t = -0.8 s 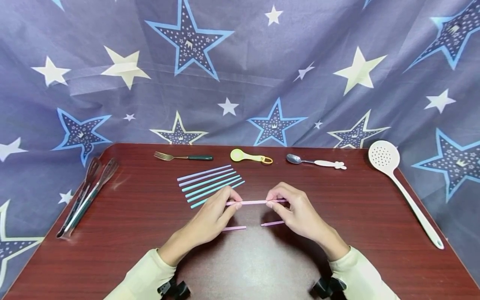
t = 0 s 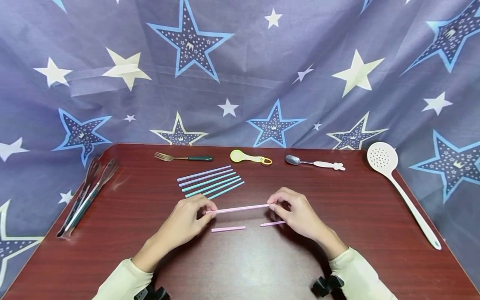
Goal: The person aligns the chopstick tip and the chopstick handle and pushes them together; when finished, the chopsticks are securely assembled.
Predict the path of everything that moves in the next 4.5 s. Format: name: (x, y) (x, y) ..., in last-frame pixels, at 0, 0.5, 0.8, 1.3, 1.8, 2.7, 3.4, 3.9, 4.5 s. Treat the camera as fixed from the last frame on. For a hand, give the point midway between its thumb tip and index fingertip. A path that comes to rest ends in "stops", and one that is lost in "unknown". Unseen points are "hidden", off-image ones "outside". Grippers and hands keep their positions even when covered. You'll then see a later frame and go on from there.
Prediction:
assembled pink chopstick: (240, 209) (229, 202) (226, 200) (225, 198) (233, 196) stops
pink chopstick handle: (229, 228) (229, 228) (229, 228) (229, 228) (229, 228) (230, 230) (235, 207) (239, 199) (239, 200)
pink chopstick tip: (275, 223) (275, 223) (276, 223) (276, 223) (276, 223) (276, 223) (282, 204) (278, 196) (274, 200)
left hand: (211, 213) (201, 211) (199, 211) (198, 210) (208, 214) (225, 229) (229, 208) (232, 199) (233, 201)
right hand: (264, 205) (272, 213) (267, 221) (267, 223) (267, 223) (268, 223) (275, 205) (271, 198) (267, 201)

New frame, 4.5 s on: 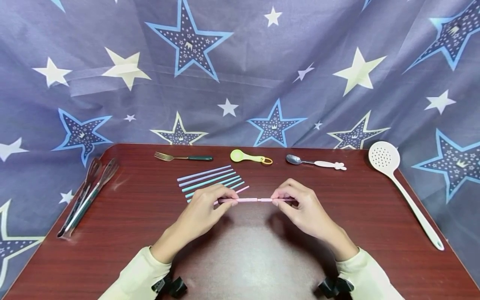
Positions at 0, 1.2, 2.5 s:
pink chopstick handle: (239, 200) (243, 203) (230, 209)
left hand: (233, 201) (236, 203) (218, 212)

